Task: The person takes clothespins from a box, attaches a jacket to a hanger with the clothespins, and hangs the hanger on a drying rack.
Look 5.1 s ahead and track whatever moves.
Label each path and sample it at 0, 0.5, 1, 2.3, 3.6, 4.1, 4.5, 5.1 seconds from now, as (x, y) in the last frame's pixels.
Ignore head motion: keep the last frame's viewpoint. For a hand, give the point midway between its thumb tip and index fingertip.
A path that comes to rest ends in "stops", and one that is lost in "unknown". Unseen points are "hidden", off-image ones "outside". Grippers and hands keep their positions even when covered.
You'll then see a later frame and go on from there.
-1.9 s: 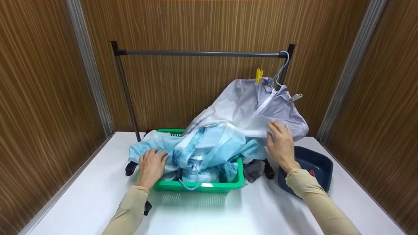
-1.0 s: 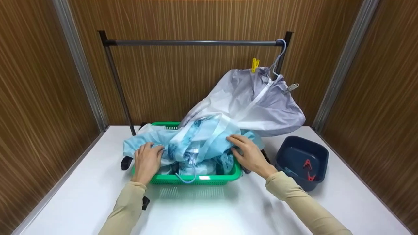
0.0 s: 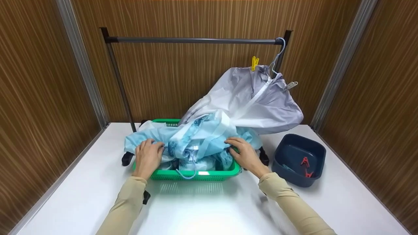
light blue and white jacket: (198, 139) (198, 138) (198, 135) (201, 129) stops
blue clothes hanger: (195, 163) (197, 145) (201, 107) (213, 93) (205, 93) stops
left hand: (168, 145) (170, 140) (172, 115) (173, 109) (166, 111) stops
right hand: (230, 144) (230, 137) (236, 106) (241, 103) (260, 112) (274, 124) (275, 142) (299, 157)

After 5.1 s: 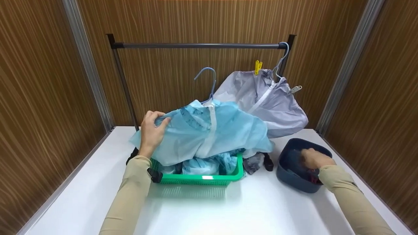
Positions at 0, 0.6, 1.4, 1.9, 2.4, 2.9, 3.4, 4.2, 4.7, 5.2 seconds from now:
red clothespin: (313, 180) (313, 180) (310, 176) (308, 174) (303, 164) (284, 153) (261, 143) (234, 129) (219, 127) (205, 122)
right hand: (304, 162) (314, 170) (310, 169) (305, 163) (302, 157) (285, 148) (263, 138) (239, 125) (223, 123) (208, 120)

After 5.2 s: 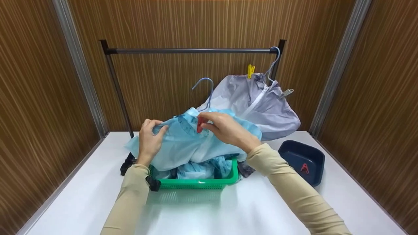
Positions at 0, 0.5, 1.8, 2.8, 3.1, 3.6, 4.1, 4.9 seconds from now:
red clothespin: (200, 127) (192, 114) (184, 117) (182, 115) stops
right hand: (203, 124) (195, 110) (183, 113) (186, 115) (192, 117) (200, 121) (222, 131) (250, 140)

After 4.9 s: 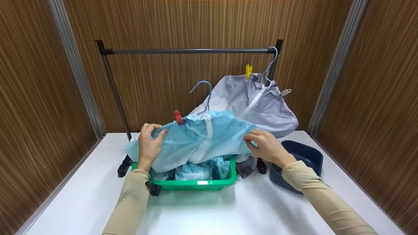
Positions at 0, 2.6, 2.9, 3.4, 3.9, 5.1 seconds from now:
red clothespin: hidden hidden (294, 173) (284, 166) (278, 160) (264, 144)
right hand: (248, 140) (296, 171) (294, 168) (289, 160) (278, 155) (268, 140)

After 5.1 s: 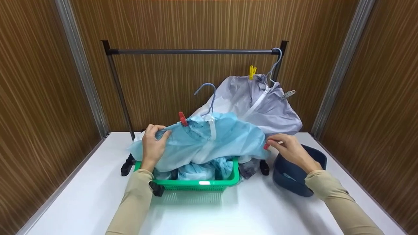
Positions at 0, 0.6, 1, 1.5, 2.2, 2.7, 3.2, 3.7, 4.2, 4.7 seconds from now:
red clothespin: (267, 146) (265, 130) (254, 123) (242, 113) (234, 115) (235, 116) (234, 116) (232, 114) (233, 114) (238, 114)
left hand: (173, 129) (173, 128) (174, 128) (173, 128) (173, 128) (174, 128) (173, 128) (171, 128) (171, 128) (161, 132)
right hand: (271, 141) (270, 127) (259, 122) (248, 112) (239, 112) (239, 113) (237, 113) (249, 126) (252, 129) (257, 127)

